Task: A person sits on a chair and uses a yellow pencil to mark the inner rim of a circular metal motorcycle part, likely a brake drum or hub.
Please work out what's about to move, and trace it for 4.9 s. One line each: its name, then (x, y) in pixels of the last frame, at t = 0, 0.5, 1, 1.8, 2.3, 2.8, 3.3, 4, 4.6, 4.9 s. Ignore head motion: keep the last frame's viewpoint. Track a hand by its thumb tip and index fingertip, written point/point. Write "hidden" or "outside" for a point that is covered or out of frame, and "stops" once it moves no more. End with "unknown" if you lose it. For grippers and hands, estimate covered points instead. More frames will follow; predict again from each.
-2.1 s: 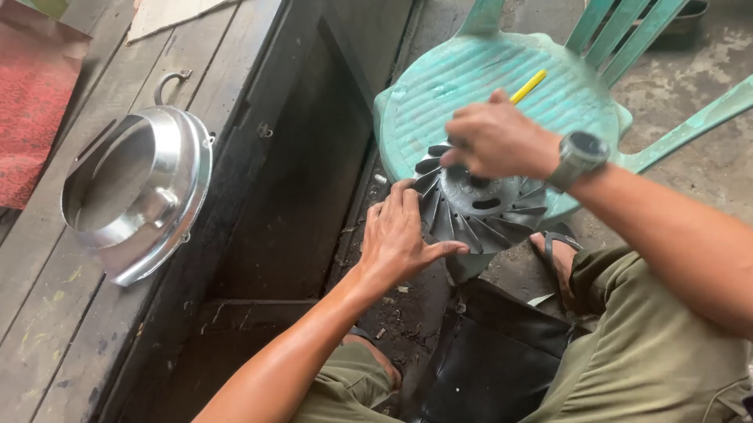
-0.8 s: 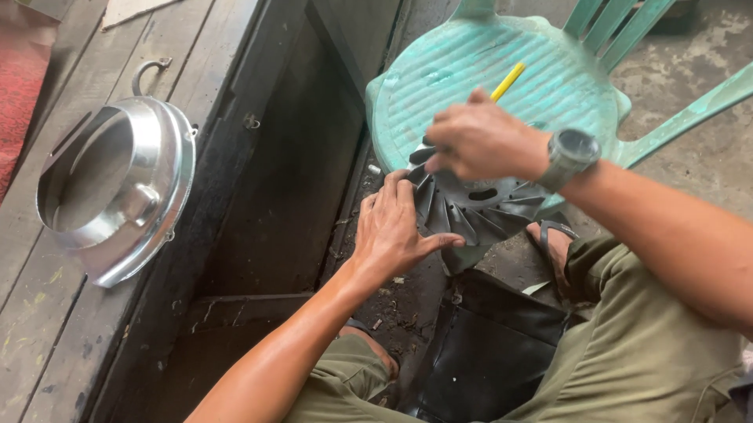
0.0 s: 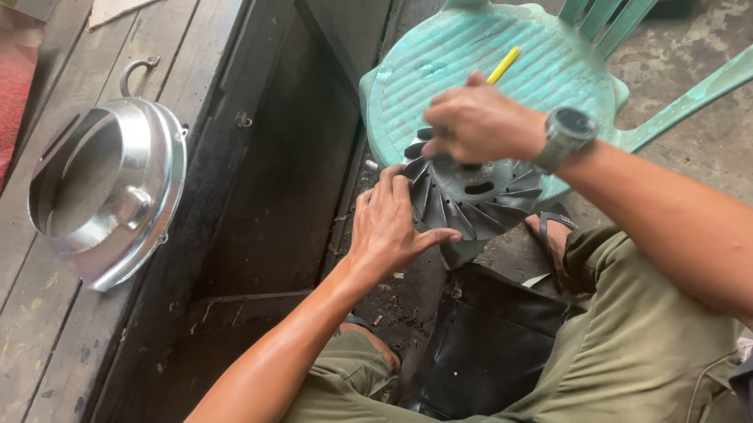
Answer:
small yellow-handled brush: (478, 94) (492, 83) (473, 113) (479, 109) (511, 83) (489, 96) (479, 109) (477, 113) (510, 87) (499, 93)
right hand: (422, 159)/(455, 148) (436, 141)/(466, 134) (425, 175)/(446, 157) (437, 168)/(451, 153) (455, 129)/(478, 117) (441, 159)/(458, 144) (434, 174)/(450, 158) (429, 178)/(453, 158) (457, 132)/(476, 117) (447, 151)/(465, 133)

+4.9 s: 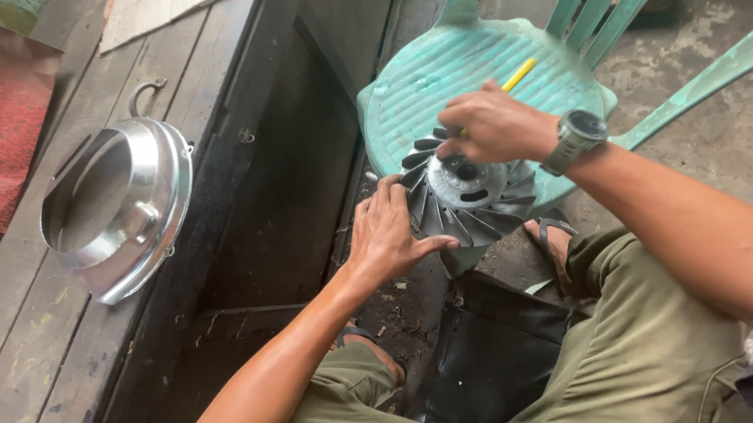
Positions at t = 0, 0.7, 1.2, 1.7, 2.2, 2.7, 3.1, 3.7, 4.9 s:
round finned metal flywheel: (468, 186) (469, 187) (469, 186) (468, 180) (495, 170) (453, 153) (447, 172) stops
small yellow-handled brush: (491, 103) (469, 127) (491, 100) (580, 69) (632, 62) (644, 57) (608, 84) (569, 136) (584, 120)
left hand: (458, 244)/(409, 200) (457, 240)/(404, 194) (458, 239)/(403, 192) (464, 271)/(475, 178) (491, 223)/(502, 150) (417, 134)/(434, 127) (400, 156)/(409, 184) (411, 181)/(386, 193) (357, 133)/(357, 154)
right hand: (442, 160)/(460, 142) (421, 185)/(450, 171) (437, 148)/(462, 147) (502, 97)/(536, 93) (543, 80)/(582, 80) (557, 69)/(583, 64) (524, 101)/(552, 86) (519, 146)/(520, 132) (530, 130)/(527, 120)

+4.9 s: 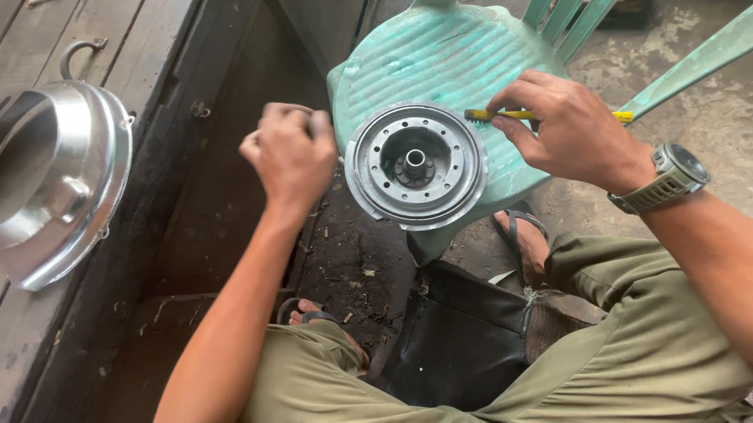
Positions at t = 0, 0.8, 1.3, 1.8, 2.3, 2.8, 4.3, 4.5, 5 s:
small yellow-handled brush: (548, 116) (518, 172) (504, 187) (519, 177) (527, 166) (534, 165) (531, 173) (537, 166) (529, 179)
left hand: (319, 115)/(320, 139) (363, 140)/(357, 126) (361, 143)/(355, 129) (364, 168)/(346, 154) (399, 236)/(340, 150) (413, 243)/(341, 161) (434, 244)/(349, 159) (427, 246)/(351, 159) (409, 241)/(354, 158)
right hand: (496, 123)/(494, 113) (473, 185)/(484, 180) (461, 204)/(475, 196) (473, 196)/(485, 183) (481, 175)/(492, 172) (487, 170)/(501, 170) (480, 175)/(501, 182) (485, 167)/(511, 169) (478, 181)/(500, 189)

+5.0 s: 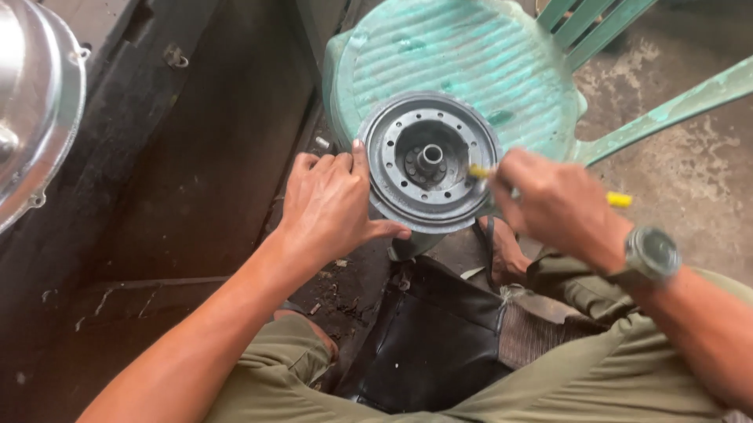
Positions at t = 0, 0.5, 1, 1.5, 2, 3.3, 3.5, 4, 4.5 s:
small yellow-handled brush: (542, 184) (527, 199) (543, 190) (553, 180) (537, 197) (531, 205) (552, 185) (550, 193) (544, 199)
left hand: (407, 237)/(356, 142) (432, 242)/(354, 148) (400, 230)/(362, 124) (429, 236)/(355, 142) (416, 234)/(353, 134) (419, 234)/(358, 136) (422, 232)/(359, 135) (433, 239)/(360, 144) (420, 228)/(361, 128)
right hand: (490, 181)/(510, 192) (477, 203)/(503, 205) (489, 186)/(516, 197) (493, 173)/(517, 181) (483, 197)/(503, 204) (481, 198)/(501, 208) (494, 179)/(524, 184) (491, 189)/(511, 196) (485, 199)/(506, 203)

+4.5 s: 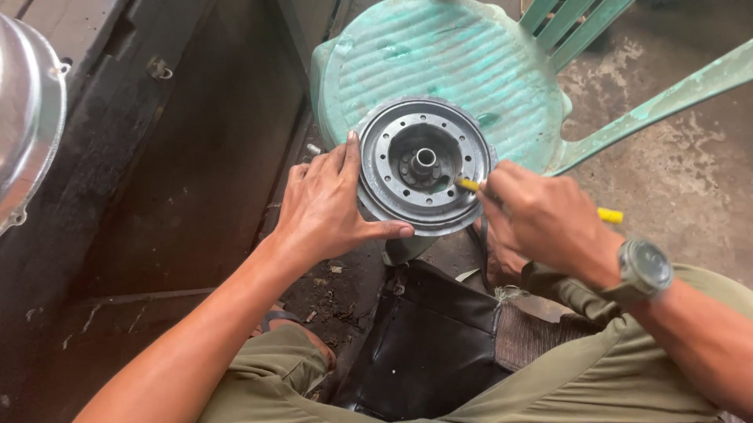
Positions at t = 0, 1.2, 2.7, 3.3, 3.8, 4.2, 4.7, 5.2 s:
small yellow-handled brush: (534, 199) (522, 191) (533, 181) (488, 188) (554, 157) (534, 160) (541, 131) (517, 126)
left hand: (412, 231)/(351, 134) (427, 236)/(352, 138) (426, 234)/(352, 138) (426, 235)/(351, 138) (425, 234)/(352, 137) (424, 230)/(357, 122) (419, 196)/(351, 121) (419, 195)/(352, 120)
right hand: (476, 200)/(498, 204) (476, 201)/(492, 209) (482, 198)/(495, 197) (437, 202)/(454, 203) (514, 181)/(503, 180) (498, 189)/(484, 193) (508, 165)/(493, 175) (524, 158)/(495, 175)

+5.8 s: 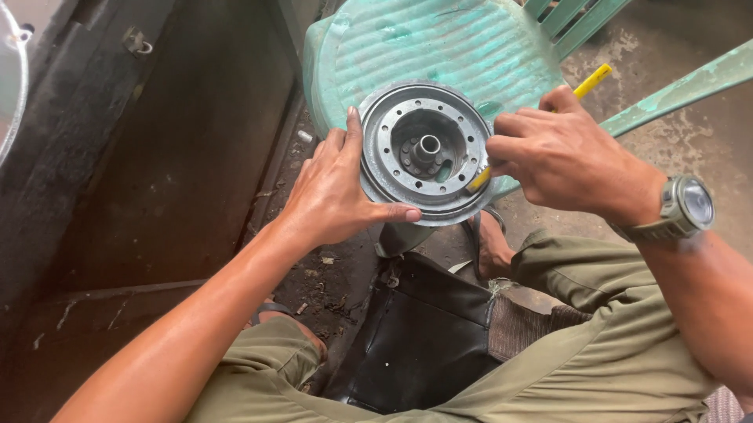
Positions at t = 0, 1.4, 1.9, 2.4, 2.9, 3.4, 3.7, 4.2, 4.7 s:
small yellow-handled brush: (537, 129) (531, 158) (546, 143) (542, 140) (543, 149) (521, 177) (546, 133) (532, 162) (542, 170)
left hand: (420, 214)/(349, 105) (414, 217)/(365, 102) (415, 209)/(362, 104) (415, 210)/(367, 101) (416, 211)/(366, 105) (417, 211)/(366, 102) (416, 209)/(364, 106) (412, 209)/(364, 99) (401, 219)/(360, 100)
right hand: (503, 158)/(507, 171) (492, 188)/(525, 187) (504, 174)/(542, 174) (498, 172)/(536, 178) (500, 173)/(530, 181) (469, 195)/(498, 198) (499, 166)/(536, 170) (481, 185)/(509, 185) (517, 187)/(520, 187)

